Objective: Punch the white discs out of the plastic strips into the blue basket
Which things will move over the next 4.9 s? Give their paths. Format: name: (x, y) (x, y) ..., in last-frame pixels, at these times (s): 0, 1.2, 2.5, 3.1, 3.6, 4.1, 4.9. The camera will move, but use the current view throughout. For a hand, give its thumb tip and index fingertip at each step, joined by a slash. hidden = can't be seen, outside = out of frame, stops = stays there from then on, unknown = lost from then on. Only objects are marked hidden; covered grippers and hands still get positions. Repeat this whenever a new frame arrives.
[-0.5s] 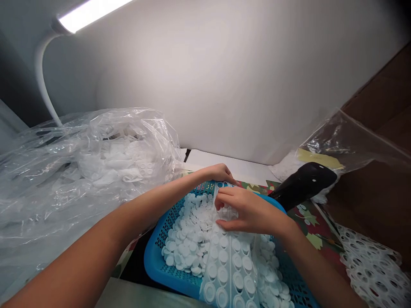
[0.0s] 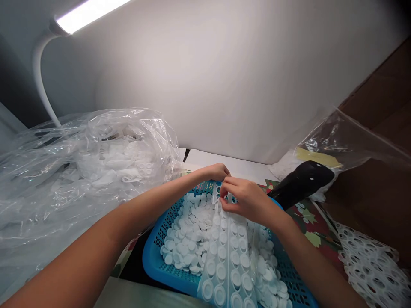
left hand: (229, 182)/(229, 185) (228, 181)/(226, 184) (223, 181)/(223, 182) (225, 182)/(224, 183) (225, 181)/(223, 182) (226, 183)/(226, 186) (237, 185)/(227, 185)
right hand: (226, 199)/(225, 200) (231, 185)/(231, 188) (229, 179)/(228, 182) (231, 175)/(230, 178) (231, 172)/(230, 175) (221, 192)/(219, 195) (226, 218)/(226, 216)

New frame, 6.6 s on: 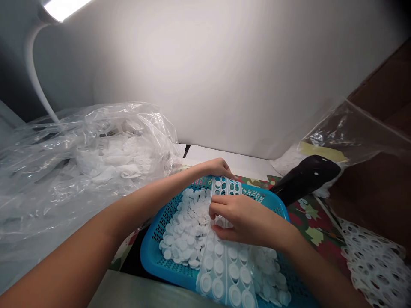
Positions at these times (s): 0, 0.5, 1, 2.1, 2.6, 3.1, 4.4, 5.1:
translucent plastic strip with white discs: (226, 245) (226, 238) (227, 238) (226, 237) (226, 237) stops
left hand: (237, 180)/(228, 180) (232, 179)/(228, 180) (237, 181)/(228, 180) (227, 177)/(227, 179) (231, 178)/(228, 181) (238, 180)/(228, 180) (230, 178)/(227, 179) (236, 179)/(228, 179)
right hand: (218, 224)/(217, 223) (227, 192)/(226, 196) (226, 204)/(220, 204) (230, 184)/(229, 187) (230, 190)/(218, 192) (241, 197)/(231, 205) (238, 193)/(238, 192) (245, 208)/(245, 203)

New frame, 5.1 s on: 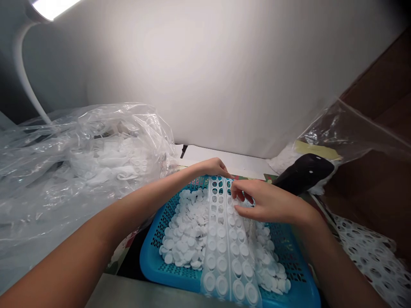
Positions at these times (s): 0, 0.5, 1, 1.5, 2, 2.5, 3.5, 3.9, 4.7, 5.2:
right hand: (242, 207)/(242, 203) (243, 200)/(243, 202) (248, 201)/(250, 203) (256, 206)/(257, 205) (261, 207)/(258, 211) (252, 168)/(246, 167) (244, 176)/(242, 179) (240, 175)/(239, 172) (253, 177)/(245, 175) (236, 177)/(226, 176)

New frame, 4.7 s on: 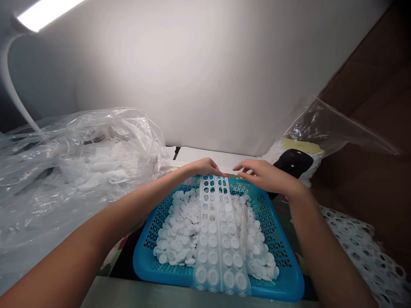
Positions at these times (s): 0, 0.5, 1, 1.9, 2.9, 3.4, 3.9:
white pen-shaped tool: (244, 225) (244, 225) (244, 225) (244, 225) (261, 174) (227, 180) (223, 182)
right hand: (240, 174)/(233, 173) (226, 175)/(218, 175) (228, 176)/(219, 180) (248, 176)/(240, 181) (259, 182)/(255, 183) (225, 188)/(225, 185) (222, 189)/(221, 188)

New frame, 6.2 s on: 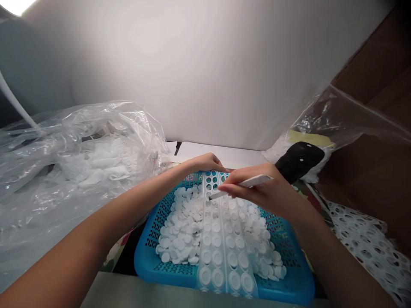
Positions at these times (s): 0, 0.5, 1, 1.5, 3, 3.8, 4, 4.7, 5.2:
white pen-shaped tool: (241, 186) (230, 192) (260, 162) (219, 204) (223, 182) (235, 168) (237, 163) (233, 171) (247, 188)
left hand: (227, 173)/(221, 175) (230, 172)/(219, 174) (228, 172)/(220, 174) (228, 174)/(220, 174) (226, 172)/(221, 174) (219, 171)/(216, 173) (221, 170)/(217, 173) (222, 173)/(219, 175) (225, 173)/(220, 175)
right hand: (227, 190)/(229, 198) (214, 198)/(227, 206) (248, 159)/(240, 168) (222, 205)/(218, 207) (216, 187)/(217, 195) (226, 167)/(222, 171) (232, 163)/(227, 166) (224, 174)/(219, 176) (254, 176)/(231, 195)

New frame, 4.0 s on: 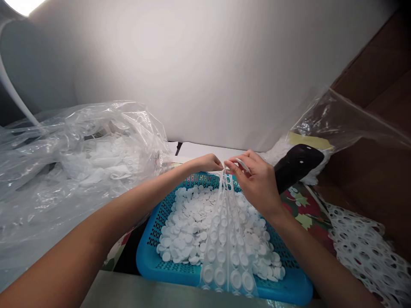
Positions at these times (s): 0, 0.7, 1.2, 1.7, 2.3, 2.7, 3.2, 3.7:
white pen-shaped tool: (239, 164) (235, 172) (249, 188) (242, 186) (235, 188) (249, 185) (243, 187) (236, 193)
left hand: (222, 171)/(218, 173) (223, 173)/(220, 175) (226, 174)/(221, 175) (227, 174)/(220, 176) (228, 174)/(220, 176) (226, 174)/(221, 176) (227, 173)/(220, 175) (230, 174)/(220, 175)
right hand: (234, 164)/(228, 167) (225, 175)/(221, 176) (256, 176)/(233, 195) (228, 182)/(227, 195) (214, 193)/(231, 202) (235, 175)/(235, 195) (226, 181)/(228, 195) (215, 199)/(231, 204)

